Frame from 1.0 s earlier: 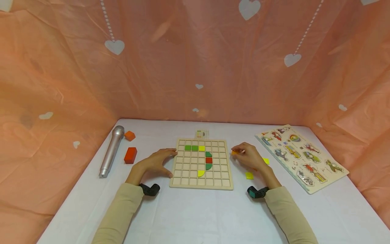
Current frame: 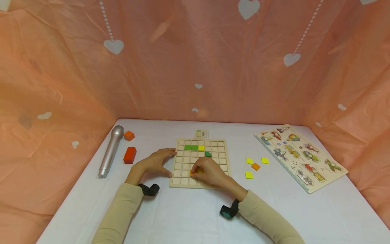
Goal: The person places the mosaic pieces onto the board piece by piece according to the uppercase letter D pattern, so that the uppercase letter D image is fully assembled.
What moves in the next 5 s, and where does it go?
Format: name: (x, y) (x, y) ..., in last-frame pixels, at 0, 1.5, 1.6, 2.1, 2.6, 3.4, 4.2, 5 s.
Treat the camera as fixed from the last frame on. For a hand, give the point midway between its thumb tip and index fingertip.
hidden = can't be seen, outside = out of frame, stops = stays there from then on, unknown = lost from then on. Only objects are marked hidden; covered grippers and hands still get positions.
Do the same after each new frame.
orange square tile: (256, 166) hidden hidden (255, 166) (256, 166) (219, 162) (185, 174) (185, 173)
right hand: (189, 175) (227, 158) (233, 159) (252, 165) (254, 167) (216, 164) (183, 174) (192, 162)

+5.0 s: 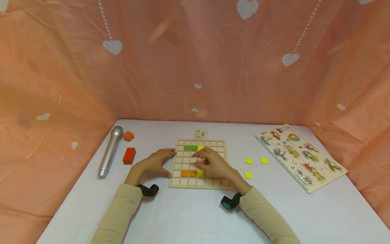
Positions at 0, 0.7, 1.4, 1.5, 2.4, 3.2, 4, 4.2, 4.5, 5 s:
yellow square tile: (249, 161) (249, 161) (248, 160) (248, 160) (208, 152) (185, 167) stops
right hand: (192, 162) (236, 153) (245, 161) (244, 161) (205, 153) (181, 166) (182, 168) (184, 166) (195, 160) (231, 152)

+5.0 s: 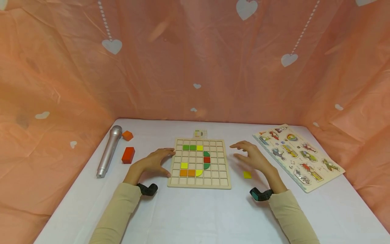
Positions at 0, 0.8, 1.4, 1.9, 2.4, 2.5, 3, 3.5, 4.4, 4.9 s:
yellow square tile: (263, 160) (263, 159) (261, 158) (233, 150) (201, 150) (198, 151) (185, 158) stops
right hand: (230, 152) (259, 159) (257, 159) (230, 151) (198, 150) (193, 152) (182, 158) (181, 160) (191, 151) (226, 154)

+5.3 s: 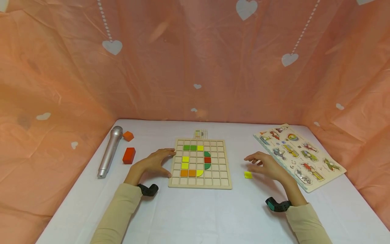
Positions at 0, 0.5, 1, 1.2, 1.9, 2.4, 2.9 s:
yellow square tile: (248, 175) (248, 174) (243, 170) (235, 163) (199, 149) (186, 152) (185, 154)
right hand: (245, 165) (246, 175) (241, 171) (233, 164) (197, 150) (184, 153) (184, 154)

